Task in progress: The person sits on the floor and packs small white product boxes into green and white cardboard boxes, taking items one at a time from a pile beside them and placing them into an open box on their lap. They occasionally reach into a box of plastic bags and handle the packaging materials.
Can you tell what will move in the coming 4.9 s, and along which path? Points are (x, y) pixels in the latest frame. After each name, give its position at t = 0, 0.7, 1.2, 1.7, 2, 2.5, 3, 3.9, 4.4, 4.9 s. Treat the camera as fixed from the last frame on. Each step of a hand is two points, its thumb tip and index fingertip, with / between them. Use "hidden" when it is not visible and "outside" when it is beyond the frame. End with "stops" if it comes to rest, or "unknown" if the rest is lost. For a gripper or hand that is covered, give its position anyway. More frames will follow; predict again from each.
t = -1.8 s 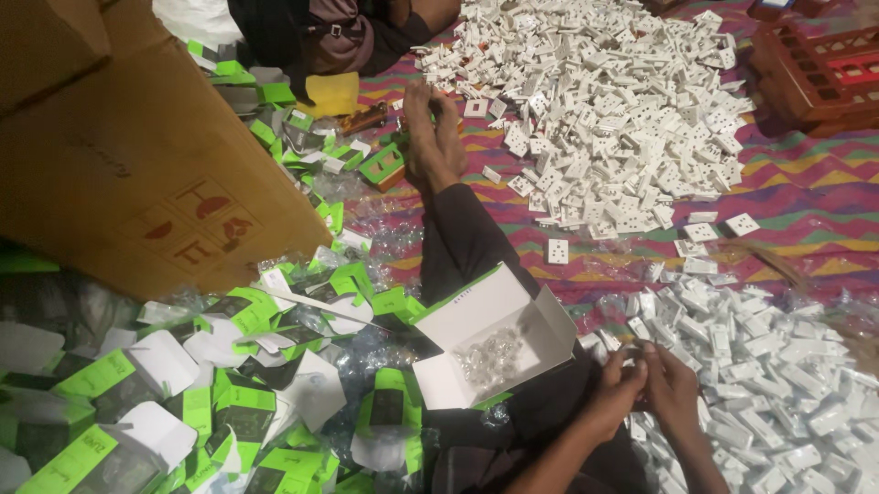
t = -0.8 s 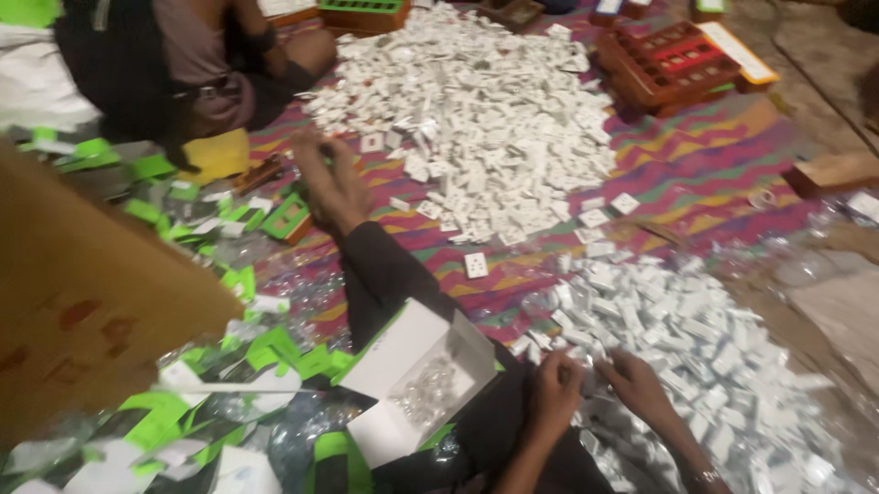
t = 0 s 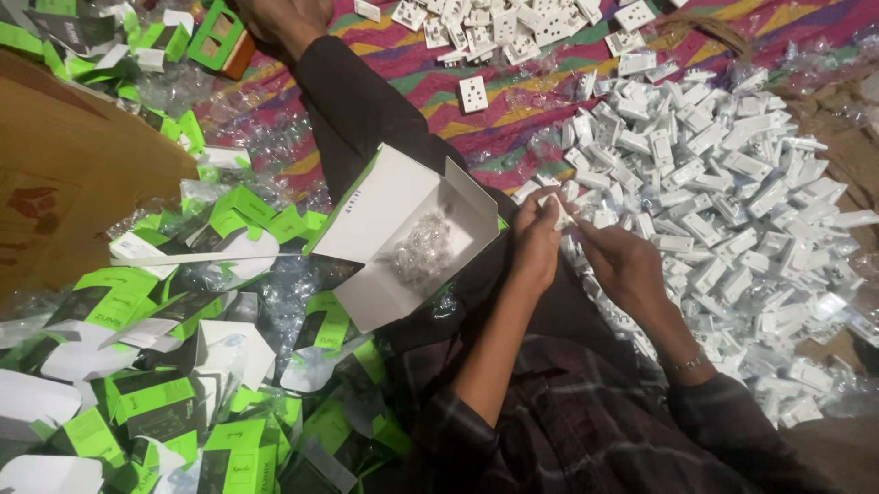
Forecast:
small yellow-handled screwdriver: (573, 222) (572, 222) (572, 222) hidden hidden hidden (634, 175) hidden hidden (596, 193)
left hand: (551, 201)/(557, 192) (534, 200)/(558, 204) (532, 199)/(557, 197) (538, 200)/(563, 204) (553, 203)/(562, 205) (557, 202)/(562, 187) (571, 211)/(562, 197) (570, 207)/(565, 192) (579, 215)/(574, 195) (570, 208)/(566, 193)
right hand: (583, 243)/(577, 218) (576, 241)/(562, 218) (574, 239)/(580, 225) (563, 226)/(570, 223) (564, 214)/(569, 214) (589, 197)/(584, 197) (611, 180)/(601, 191) (590, 226)/(600, 191) (581, 213)/(580, 209) (592, 213)/(588, 215)

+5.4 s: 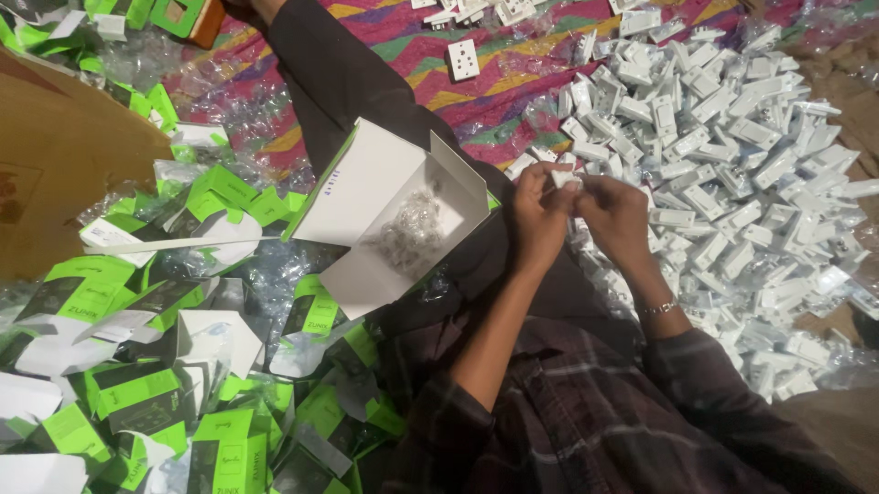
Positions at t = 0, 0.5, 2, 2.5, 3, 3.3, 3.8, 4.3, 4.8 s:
small white electrical switch: (563, 180) (553, 177) (550, 176) (562, 169) (546, 171) (545, 172) (557, 168) (572, 184) (541, 170)
left hand: (575, 185)/(564, 170) (558, 179)/(547, 164) (542, 177)/(545, 156) (544, 159)/(554, 144) (560, 168)/(564, 151) (564, 162)/(557, 143) (542, 154)/(563, 145) (571, 165)/(581, 162) (545, 159)/(553, 148)
right hand: (581, 195)/(583, 185) (577, 183)/(572, 191) (575, 188)/(570, 171) (577, 167)/(577, 166) (608, 203)/(616, 186) (541, 202)/(542, 195) (571, 179)/(561, 180) (580, 188)/(582, 194) (596, 166)/(592, 169)

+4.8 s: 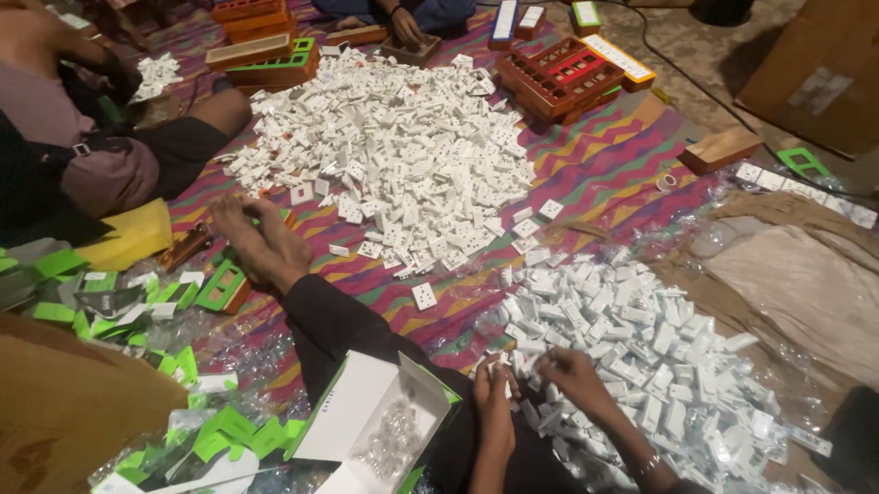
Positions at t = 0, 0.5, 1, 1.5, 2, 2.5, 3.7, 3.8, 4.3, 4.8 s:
small white electrical switch: (500, 375) (516, 366) hidden hidden hidden hidden hidden hidden hidden hidden
left hand: (499, 365)/(505, 355) (483, 364)/(507, 352) (503, 366)/(515, 355) (502, 364)/(516, 357) (504, 364)/(517, 355) (504, 353)/(509, 343) (493, 374)/(507, 363) (485, 374)/(502, 372) (495, 376)/(514, 386) (492, 373)/(512, 377)
right hand: (540, 364)/(539, 367) (523, 378)/(523, 361) (525, 267)/(518, 259) outside (479, 431)/(465, 417) (548, 359)/(552, 341) (519, 396)/(515, 381) (514, 415)/(503, 381) (531, 415)/(524, 408) (567, 435)/(573, 438)

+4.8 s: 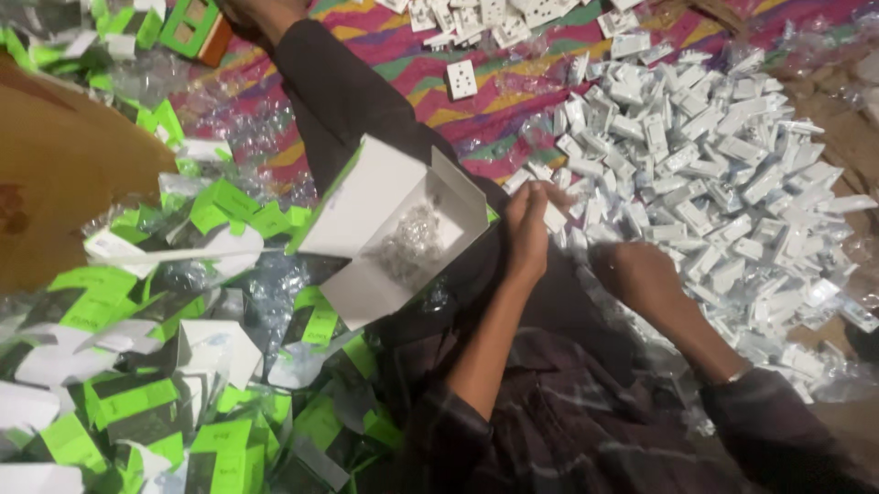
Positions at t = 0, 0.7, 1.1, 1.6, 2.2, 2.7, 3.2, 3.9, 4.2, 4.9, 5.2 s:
small white electrical switch: (552, 215) (554, 213) (572, 208) (571, 205) (563, 197) (571, 207) (556, 202) (548, 199) (568, 207) (581, 221) (579, 199)
small yellow-handled screwdriver: hidden hidden (621, 181) hidden hidden (617, 249) (615, 247) hidden hidden (603, 219) (618, 215)
clear plastic wrapper: hidden hidden hidden hidden hidden hidden hidden hidden hidden (608, 186) (615, 169)
left hand: (534, 182)/(556, 191) (554, 187)/(576, 186) (561, 195)/(571, 191) (562, 202)/(568, 189) (553, 196)/(561, 181) (558, 205)/(570, 194) (541, 197)/(552, 189) (569, 205)/(559, 185) (565, 207)/(560, 194) (585, 239)/(590, 212) (578, 230)/(589, 225)
right hand: (596, 259)/(601, 261) (562, 224)/(561, 209) (599, 194)/(592, 191) (585, 199)/(584, 197) (606, 194)/(603, 184) (582, 209)/(576, 217) (606, 202)/(598, 204) (587, 199)/(582, 212) (595, 179)/(589, 201) (632, 153)/(619, 171) (633, 152)/(619, 167)

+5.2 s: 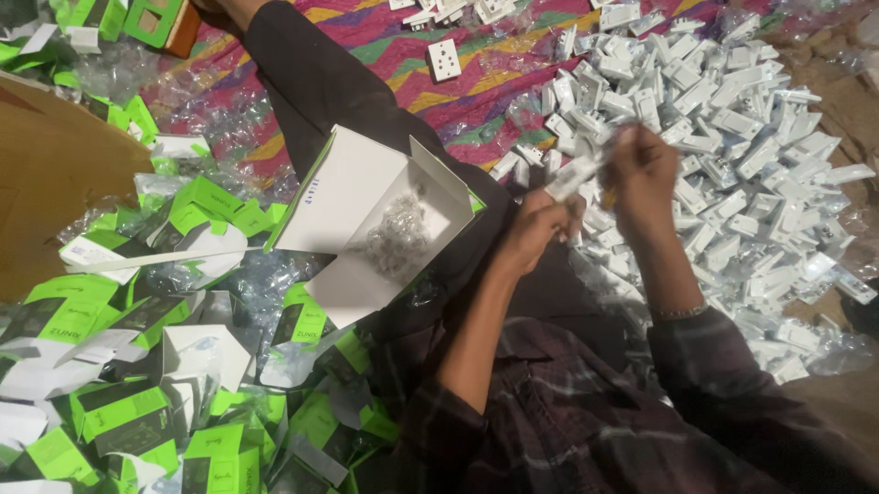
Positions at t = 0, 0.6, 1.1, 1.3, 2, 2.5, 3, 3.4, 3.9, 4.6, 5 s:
small white electrical switch: (569, 180) (620, 217) (545, 166) (575, 200) hidden hidden hidden hidden hidden hidden hidden
small white electrical switch: hidden hidden hidden hidden hidden hidden hidden hidden hidden (556, 175) (537, 179)
small yellow-handled screwdriver: (608, 196) (653, 201) hidden hidden hidden hidden hidden hidden hidden (592, 236) (548, 203)
clear plastic wrapper: (604, 148) (682, 158) hidden hidden hidden hidden hidden hidden hidden hidden hidden
left hand: (568, 212)/(580, 207) (611, 233)/(615, 228) (535, 183)/(546, 203) (566, 194)/(562, 217) (538, 172)/(554, 204) (551, 172)/(565, 193) (552, 169)/(564, 180) (527, 166)/(544, 165) (547, 171)/(536, 147) (543, 166)/(542, 156) (517, 165)/(540, 154)
right hand: (622, 130)/(608, 146) (697, 137)/(693, 148) (603, 255)/(591, 235) (589, 214)/(584, 169) (500, 127)/(524, 125) (546, 45)/(565, 14) (598, 131)/(598, 134) (556, 203)/(562, 162) (555, 175)/(568, 157) (590, 187)/(585, 167) (562, 209)/(548, 197)

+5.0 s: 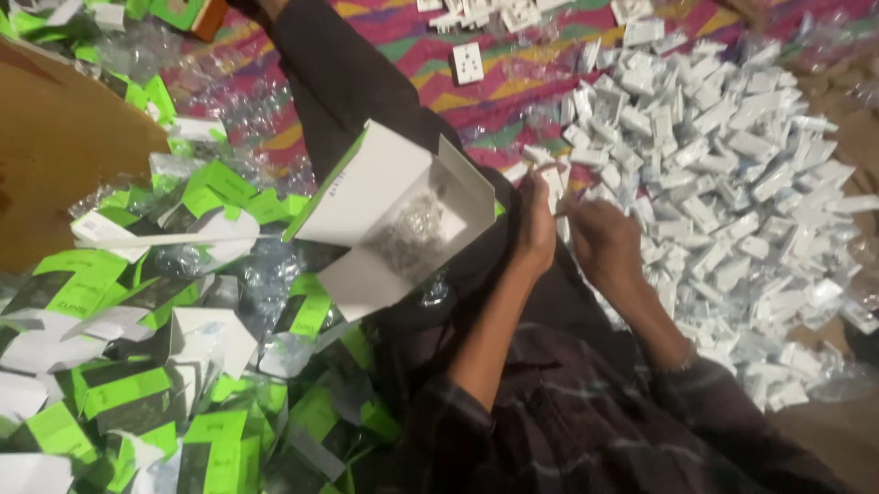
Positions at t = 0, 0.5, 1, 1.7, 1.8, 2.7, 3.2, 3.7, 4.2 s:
small yellow-handled screwdriver: (563, 213) hidden hidden hidden hidden hidden hidden (705, 256) hidden
left hand: (533, 173)/(556, 164) (531, 177)/(552, 170) (528, 176)/(554, 169) (542, 176)/(555, 170) (541, 178)/(555, 171) (574, 193)/(555, 162) (554, 181)/(548, 164) (575, 180)/(569, 163) (573, 178)/(569, 160)
right hand: (577, 219)/(563, 207) (571, 242)/(559, 218) (552, 204)/(558, 186) (563, 188)/(562, 181) (567, 185)/(557, 180) (598, 159)/(592, 155) (570, 208)/(571, 182) (672, 227)/(706, 229) (565, 201)/(583, 176)

